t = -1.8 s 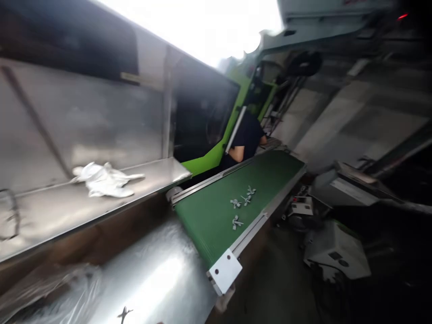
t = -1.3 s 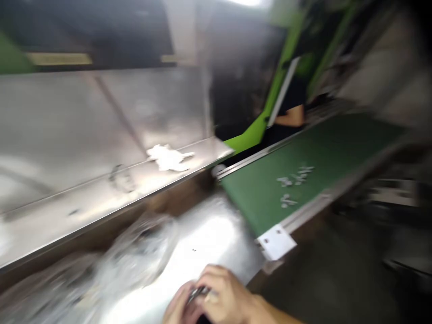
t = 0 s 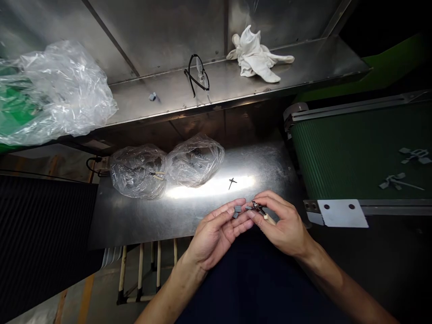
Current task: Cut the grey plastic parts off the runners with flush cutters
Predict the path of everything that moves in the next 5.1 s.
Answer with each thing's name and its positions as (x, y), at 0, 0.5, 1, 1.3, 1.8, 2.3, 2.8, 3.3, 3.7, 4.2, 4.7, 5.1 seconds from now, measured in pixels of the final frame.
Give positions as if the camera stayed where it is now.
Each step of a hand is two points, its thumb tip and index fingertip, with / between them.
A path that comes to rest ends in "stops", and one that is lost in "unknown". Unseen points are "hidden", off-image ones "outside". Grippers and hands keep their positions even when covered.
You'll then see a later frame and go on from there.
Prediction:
flush cutters with cream handles: (259, 209) (257, 210) (259, 209) (261, 201) (261, 202) (262, 203) (261, 202) (266, 200) (270, 200) (270, 200) (268, 198) (267, 198)
small grey plastic part: hidden hidden (246, 210) (248, 207) (251, 205) stops
left hand: (235, 209)/(245, 201) (240, 214)/(245, 202) (237, 211)/(244, 204) (237, 210)/(245, 205) (237, 209)/(247, 205) (236, 209)/(246, 205) (235, 208)/(244, 205) (235, 210)/(245, 204) (241, 213)/(243, 206) (241, 215)/(243, 206) (238, 211)/(240, 204) (234, 208)/(235, 200)

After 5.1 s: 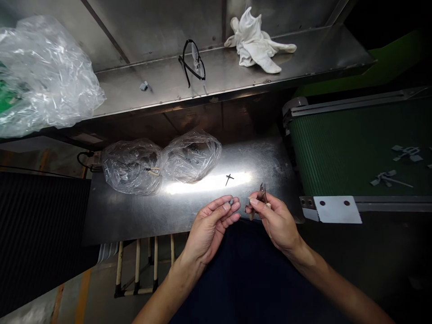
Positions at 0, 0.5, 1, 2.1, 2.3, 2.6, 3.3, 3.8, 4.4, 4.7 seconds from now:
flush cutters with cream handles: (263, 194) (256, 195) (250, 203) (255, 214) (262, 217) (266, 216) (266, 208) (292, 225) (309, 235) (297, 226)
small grey plastic part: (232, 202) (197, 163) hidden hidden hidden hidden hidden hidden hidden hidden
small grey plastic part: (248, 202) (241, 201) (238, 206) hidden hidden hidden hidden hidden hidden hidden
small cross-shaped runner scrap: (229, 178) (229, 178) (229, 178) (229, 178) (232, 175) (244, 175) (250, 167) (248, 168) (246, 169) (244, 170)
grey plastic runner with parts: (386, 178) (386, 178) (386, 178) (386, 178) (386, 178) (386, 178) (386, 178) (386, 178) (370, 183) (294, 196)
left hand: (230, 204)/(231, 196) (191, 162)/(193, 160) (181, 154)/(184, 155) (229, 181)/(226, 180) (236, 175)/(232, 172) (247, 177)/(245, 174) (263, 169)/(259, 166) (402, 188)/(403, 165) outside/(411, 186) (326, 194)/(313, 202)
right hand: (250, 199)/(247, 202) (246, 200)/(242, 205) (241, 204)/(238, 211) (252, 215)/(249, 209) (259, 218)/(255, 212) (263, 216)/(259, 209) (266, 214)/(262, 207) (292, 231)/(285, 224) (306, 237)/(299, 235) (293, 226)/(283, 221)

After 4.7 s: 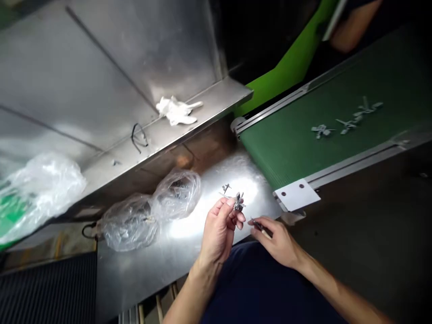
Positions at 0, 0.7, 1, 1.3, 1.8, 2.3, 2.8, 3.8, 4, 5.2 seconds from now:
flush cutters with cream handles: (259, 227) (209, 219) (198, 215) (195, 220) (201, 217) (207, 220) (206, 223) (205, 225) stops
grey plastic runner with parts: (238, 203) (203, 222) (201, 223) (198, 236) (204, 238) (205, 237) (205, 238) (205, 240) stops
left hand: (235, 199)/(237, 206) (186, 225)/(191, 231) (185, 225)/(190, 230) (163, 231)/(180, 225) (189, 229)/(188, 233) (186, 229)/(191, 222) (185, 230)/(192, 223) (187, 232)/(193, 225) stops
right hand: (253, 229)/(249, 226) (201, 225)/(199, 218) (190, 225)/(189, 217) (186, 232)/(183, 225) (190, 229)/(191, 224) (212, 222)/(199, 218) (211, 224)/(200, 221) (211, 225)/(204, 224) stops

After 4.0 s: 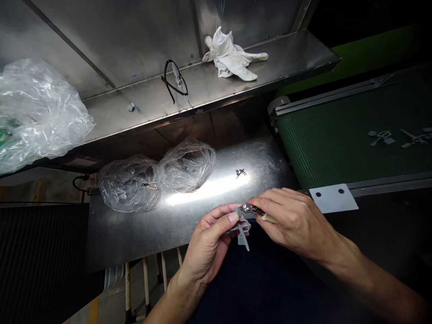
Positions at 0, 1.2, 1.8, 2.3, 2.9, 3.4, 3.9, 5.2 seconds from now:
flush cutters with cream handles: (252, 210) (252, 211) (257, 205) (261, 209) (275, 207) (271, 203) (264, 200) (244, 191)
grey plastic runner with parts: (241, 225) (241, 227) (240, 228) (243, 227) (250, 220) (253, 217) (251, 213) (235, 197)
right hand: (260, 211)/(250, 208) (260, 213)/(250, 208) (262, 206)/(248, 200) (258, 211)/(249, 209) (259, 213)/(254, 210) (255, 210)/(255, 207) (250, 207)/(252, 212) (230, 196)/(235, 198)

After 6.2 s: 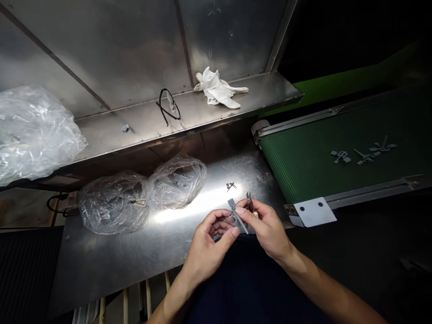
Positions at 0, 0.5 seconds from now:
flush cutters with cream handles: (250, 202) (260, 225)
grey plastic runner with parts: (236, 214) (242, 226)
right hand: (238, 208)/(236, 213) (247, 225)/(243, 224)

